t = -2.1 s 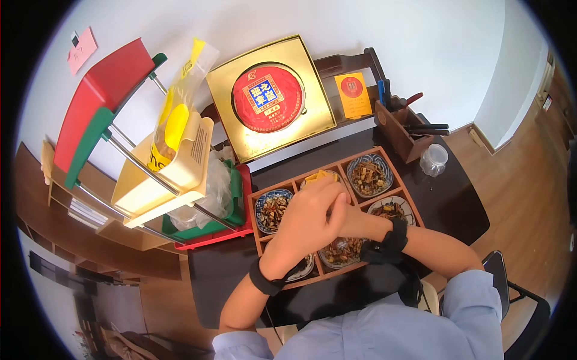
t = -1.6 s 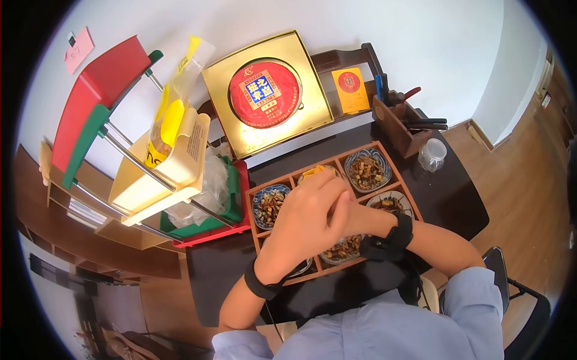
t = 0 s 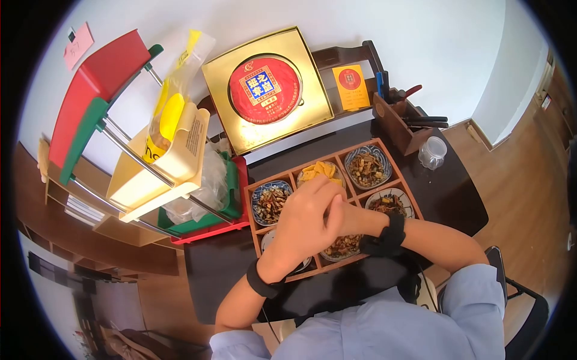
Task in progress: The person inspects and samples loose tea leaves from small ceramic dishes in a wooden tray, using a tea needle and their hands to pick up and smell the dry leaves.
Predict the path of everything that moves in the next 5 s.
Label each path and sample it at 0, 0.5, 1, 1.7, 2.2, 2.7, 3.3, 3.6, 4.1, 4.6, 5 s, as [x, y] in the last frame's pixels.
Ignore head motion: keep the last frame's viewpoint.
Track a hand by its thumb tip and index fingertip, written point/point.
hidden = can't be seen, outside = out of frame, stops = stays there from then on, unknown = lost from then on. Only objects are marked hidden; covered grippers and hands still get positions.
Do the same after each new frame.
left hand: [339, 199]/[337, 200] [337, 199]/[342, 199] [346, 205]/[349, 206] [344, 205]/[346, 204] [343, 197]/[344, 198] [344, 194]/[344, 194] [355, 200]/[356, 197] [346, 196]/[349, 196] [338, 190]/[343, 193] [347, 190]/[348, 194] [338, 192]/[342, 196]

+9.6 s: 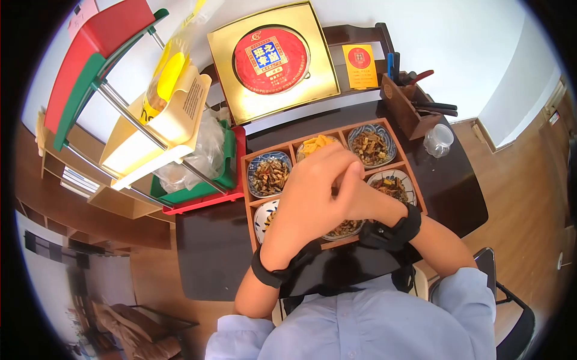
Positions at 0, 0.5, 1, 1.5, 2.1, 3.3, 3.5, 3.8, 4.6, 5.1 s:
left hand: [357, 167]/[352, 171] [346, 163]/[347, 169] [342, 161]/[344, 169] [344, 166]/[346, 174] [341, 166]/[343, 171] [342, 170]/[347, 176] [342, 173]/[349, 178] [339, 169]/[344, 175] [351, 176]/[351, 181] [348, 176]/[347, 176]

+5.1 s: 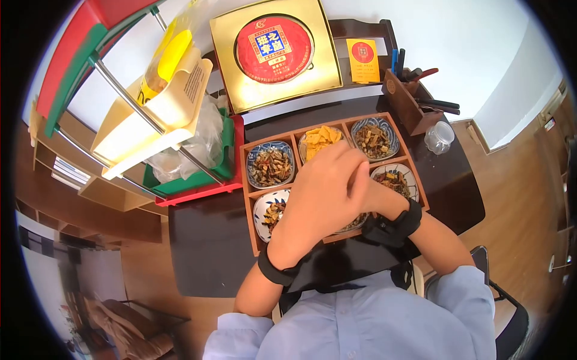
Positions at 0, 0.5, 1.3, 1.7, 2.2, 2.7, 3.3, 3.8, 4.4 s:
left hand: [360, 165]/[359, 166] [363, 162]/[357, 163] [369, 161]/[368, 161] [367, 157]/[366, 159] [368, 154]/[367, 157] [365, 164]/[362, 165] [357, 163]/[355, 163] [355, 165]/[355, 166] [359, 158]/[358, 159]
right hand: [310, 201]/[299, 185] [315, 192]/[304, 170] [317, 193]/[305, 172] [323, 188]/[312, 167] unknown

